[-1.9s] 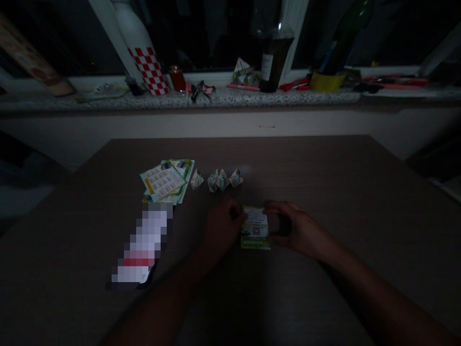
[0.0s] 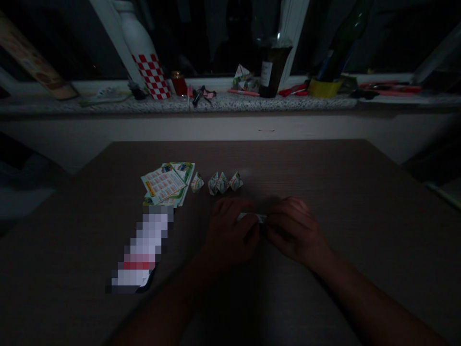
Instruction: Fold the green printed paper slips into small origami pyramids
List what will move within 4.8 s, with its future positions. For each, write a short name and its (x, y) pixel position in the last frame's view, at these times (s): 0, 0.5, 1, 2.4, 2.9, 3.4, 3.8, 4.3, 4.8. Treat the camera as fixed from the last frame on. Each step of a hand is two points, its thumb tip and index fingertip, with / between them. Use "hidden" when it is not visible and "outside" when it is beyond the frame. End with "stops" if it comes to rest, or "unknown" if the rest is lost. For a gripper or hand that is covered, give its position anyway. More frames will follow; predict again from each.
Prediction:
green printed paper slip: (256, 218) (256, 221) (261, 224) (280, 213) (262, 222) (261, 224) (263, 228) (263, 229) (252, 215)
left hand: (255, 225)/(258, 223) (257, 229)/(261, 229) (258, 232)/(262, 231) (232, 214)/(234, 216) (247, 225)/(249, 223) (254, 231)/(255, 234) (259, 234)/(260, 237) (260, 234)/(261, 234) (244, 221)/(244, 223)
right hand: (270, 228)/(266, 225) (267, 232)/(262, 229) (267, 234)/(263, 233) (289, 221)/(289, 221) (279, 228)/(277, 228) (268, 232)/(268, 233) (267, 233)/(268, 237) (270, 234)/(271, 236) (291, 221)/(294, 225)

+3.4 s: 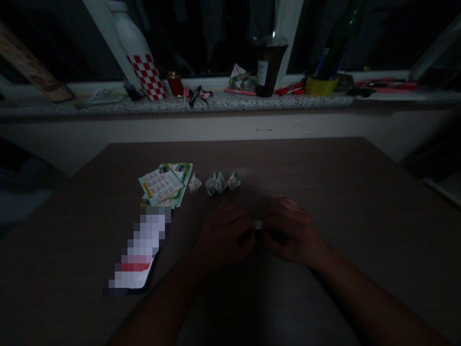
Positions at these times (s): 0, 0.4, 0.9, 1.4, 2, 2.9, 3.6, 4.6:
green printed paper slip: (259, 224) (260, 227) (261, 229) (250, 214) (257, 224) (255, 220) (257, 216) (251, 230)
left hand: (252, 231)/(253, 233) (256, 234)/(258, 236) (258, 234)/(258, 234) (241, 220)/(241, 223) (250, 230)/(253, 227) (235, 223)/(236, 223) (247, 212)/(244, 213) (247, 217)/(247, 224)
right hand: (266, 232)/(265, 233) (264, 233)/(266, 236) (267, 233)/(269, 236) (288, 221)/(291, 224) (269, 229)/(267, 230) (274, 226)/(272, 228) (276, 214)/(275, 202) (264, 231)/(263, 227)

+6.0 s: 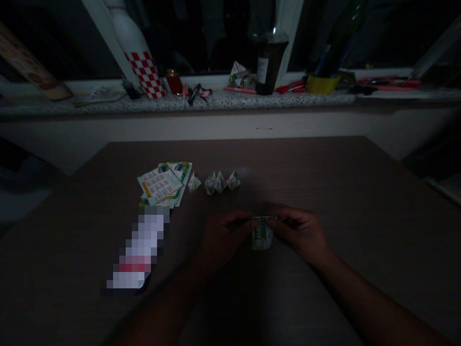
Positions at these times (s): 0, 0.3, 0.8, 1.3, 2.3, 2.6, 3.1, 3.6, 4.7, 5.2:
green printed paper slip: (261, 233) (262, 233) (261, 232) (258, 233) (257, 231) (257, 233) (254, 229) (255, 226) (252, 221) (251, 219)
left hand: (256, 223)/(257, 220) (256, 223)/(258, 222) (255, 223)/(258, 222) (253, 224)/(257, 225) (249, 221)/(252, 222) (249, 220)/(251, 221) (246, 215)/(247, 216) (246, 215)/(245, 213) (241, 210)/(240, 210) (240, 209)/(239, 209)

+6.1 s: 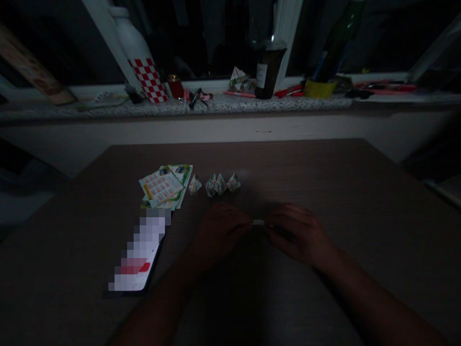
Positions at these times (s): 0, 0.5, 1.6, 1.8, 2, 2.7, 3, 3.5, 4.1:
green printed paper slip: (257, 222) (258, 226) (261, 228) (260, 229) (260, 230) (261, 224) (255, 218) (261, 217) (258, 210)
left hand: (252, 227)/(257, 225) (253, 229)/(258, 226) (255, 235)/(258, 234) (255, 236)/(257, 232) (257, 236)/(258, 235) (249, 228)/(251, 229) (239, 217)/(240, 219) (249, 211)/(247, 211) (248, 218)/(242, 204)
right hand: (269, 230)/(265, 227) (271, 231)/(266, 226) (271, 236)/(266, 236) (269, 236)/(267, 235) (268, 237)/(266, 236) (279, 227)/(280, 230) (284, 216)/(284, 215) (267, 211)/(267, 214) (266, 208)/(265, 215)

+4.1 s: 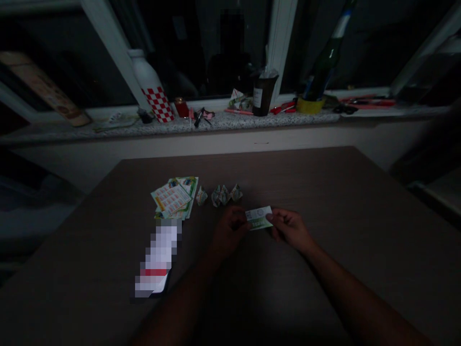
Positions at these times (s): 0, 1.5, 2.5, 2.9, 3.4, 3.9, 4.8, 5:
green printed paper slip: (259, 218) (262, 227) (258, 237) (259, 233) stops
left hand: (251, 225)/(245, 213) (248, 232)/(255, 214) (247, 247)/(256, 240) (251, 243)/(253, 241) (252, 232)/(251, 234) stops
right hand: (266, 216)/(266, 222) (267, 216)/(267, 212) (264, 239)/(256, 230) (266, 243)/(254, 230) (266, 239)/(255, 228) (264, 240)/(256, 228) stops

